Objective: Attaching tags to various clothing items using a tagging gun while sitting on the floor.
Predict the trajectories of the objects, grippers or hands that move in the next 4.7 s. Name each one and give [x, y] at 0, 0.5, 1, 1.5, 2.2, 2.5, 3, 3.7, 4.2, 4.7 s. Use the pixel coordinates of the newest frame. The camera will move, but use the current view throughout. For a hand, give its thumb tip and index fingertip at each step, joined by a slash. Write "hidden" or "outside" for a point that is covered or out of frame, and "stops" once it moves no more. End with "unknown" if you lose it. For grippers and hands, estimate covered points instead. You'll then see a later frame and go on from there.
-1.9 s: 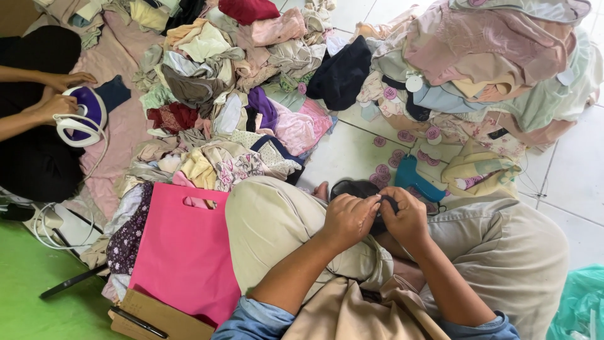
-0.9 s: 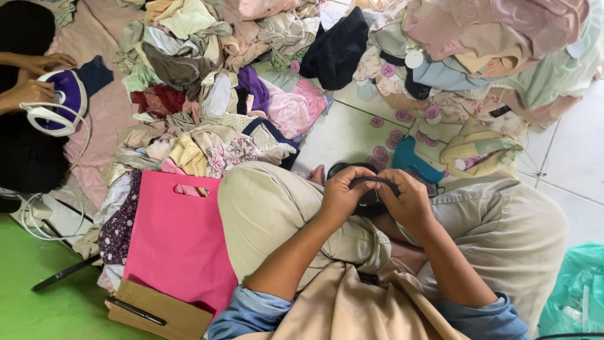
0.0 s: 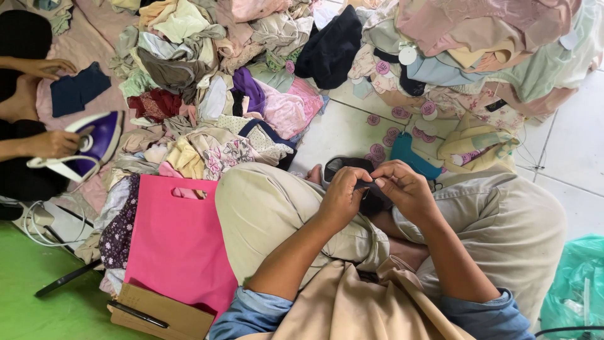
black garment: [368, 192] [370, 193] [370, 193] [369, 193] [358, 170] [358, 171] [357, 172] [367, 181] [365, 180] [363, 178]
left hand: [370, 181]/[370, 181] [373, 183]/[372, 181] [376, 187]/[373, 185] [376, 187]/[372, 182] [372, 186]/[372, 185] [371, 185]/[372, 185] [368, 185]/[372, 187] [372, 193]/[376, 195] stops
right hand: [379, 180]/[375, 178] [379, 179]/[378, 186] [379, 183]/[377, 191] [380, 181]/[377, 190] [378, 178]/[374, 187] [379, 178]/[374, 188] [379, 179]/[374, 189] [380, 192]/[375, 193] stops

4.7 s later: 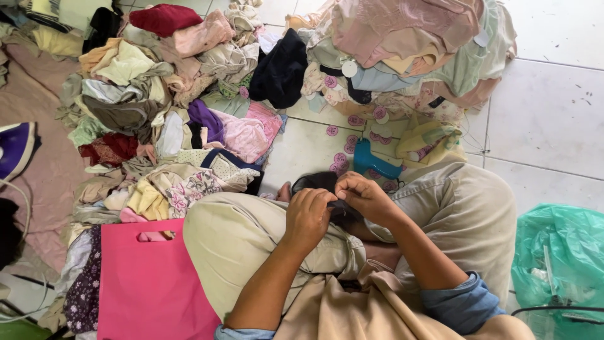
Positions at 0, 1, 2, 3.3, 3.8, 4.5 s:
left hand: [333, 197]/[335, 196] [323, 194]/[328, 191] [326, 194]/[331, 193] [319, 194]/[328, 193] [324, 191]/[324, 192] [326, 192]/[330, 193]
right hand: [339, 193]/[337, 197] [339, 187]/[333, 194] [339, 192]/[335, 194] [345, 178]/[340, 180] [336, 190]/[332, 192] [338, 189]/[335, 191]

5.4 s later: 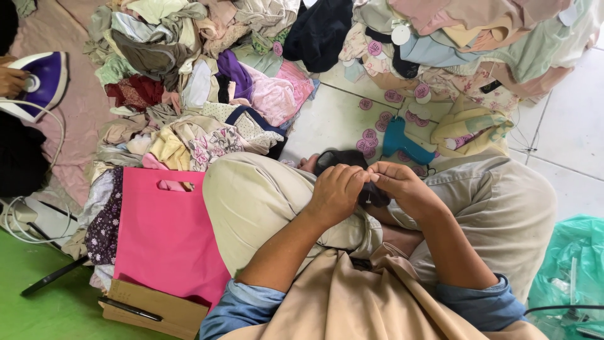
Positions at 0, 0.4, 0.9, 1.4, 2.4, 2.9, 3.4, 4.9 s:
black garment: [348, 161] [351, 162] [365, 193] [373, 195] [389, 170] [387, 166] [385, 165] [392, 181]
left hand: [362, 176]/[366, 172] [366, 179]/[374, 177] [390, 212]/[392, 208] [388, 217]/[396, 215] [399, 178]/[398, 180] [399, 177]/[399, 179] [389, 178]/[395, 173] [391, 198]/[385, 189]
right hand: [372, 173]/[370, 181] [375, 175]/[372, 182] [389, 217]/[391, 211] [392, 207]/[387, 212] [397, 184]/[396, 187] [396, 190]/[394, 188] [395, 181]/[394, 179] [421, 185]/[419, 180]

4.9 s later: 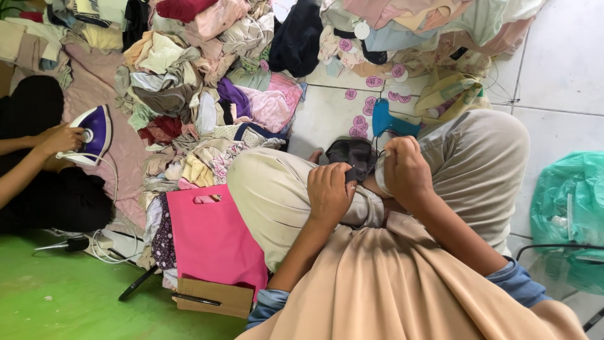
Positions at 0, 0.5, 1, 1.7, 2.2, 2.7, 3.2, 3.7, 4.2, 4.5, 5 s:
left hand: [352, 173]/[349, 165] [360, 171]/[360, 164] [358, 174]/[355, 167] [347, 176]/[348, 169] [345, 168]/[346, 161] [347, 170]/[350, 169] [345, 175]/[350, 159] [340, 175]/[347, 167] [348, 174]/[352, 168] [356, 179]/[356, 174] [352, 180]/[359, 175]
right hand: [392, 151]/[388, 147] [367, 169]/[365, 151] [369, 170]/[373, 140] [384, 147]/[386, 122] [352, 172]/[352, 156] [355, 165]/[352, 156] [361, 166]/[354, 158] [357, 170]/[351, 163] [369, 164]/[359, 161] [372, 161]/[360, 158] [365, 164]/[354, 162]

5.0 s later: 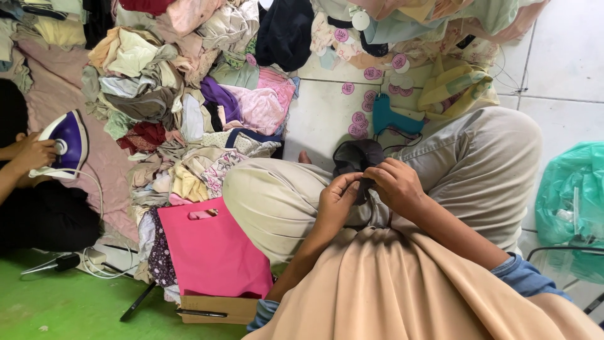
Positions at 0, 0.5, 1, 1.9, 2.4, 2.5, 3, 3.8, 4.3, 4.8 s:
left hand: [358, 184]/[365, 178] [357, 185]/[362, 184] [369, 199]/[365, 179] [376, 198]/[373, 185] [361, 176]/[365, 171] [362, 176]/[366, 174] [361, 180]/[363, 179] [356, 187]/[359, 189] [348, 181]/[350, 182] [351, 182]/[354, 177]
right hand: [373, 171]/[361, 168] [371, 186]/[364, 177] [375, 185]/[368, 177] [385, 174]/[374, 171] [376, 176]/[367, 173] [376, 179]/[369, 173] [375, 176]/[368, 173] [366, 188]/[361, 182] [381, 185]/[367, 179] [362, 182]/[357, 176]

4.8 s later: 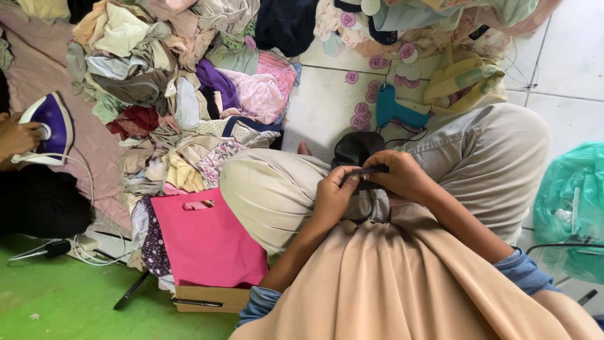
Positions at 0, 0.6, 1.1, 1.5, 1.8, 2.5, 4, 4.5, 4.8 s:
blue tagging gun: [394, 110] [394, 110] [394, 110] [390, 104] [423, 84] [425, 135] [428, 182] [426, 182] [421, 182]
left hand: [357, 176]/[361, 172] [349, 167]/[353, 163] [351, 169]/[354, 165] [351, 169]/[353, 165] [354, 170]/[357, 166] [356, 167]/[359, 165] [359, 165]/[360, 159] [358, 165]/[358, 158] [360, 163]/[366, 156]
right hand: [368, 177]/[364, 171] [387, 127]/[388, 122] [394, 119]/[414, 104] [393, 122]/[406, 103] [407, 111]/[420, 92] [378, 157]/[378, 147] [395, 204]/[395, 181] [394, 202]/[393, 180] [390, 201]/[389, 181]

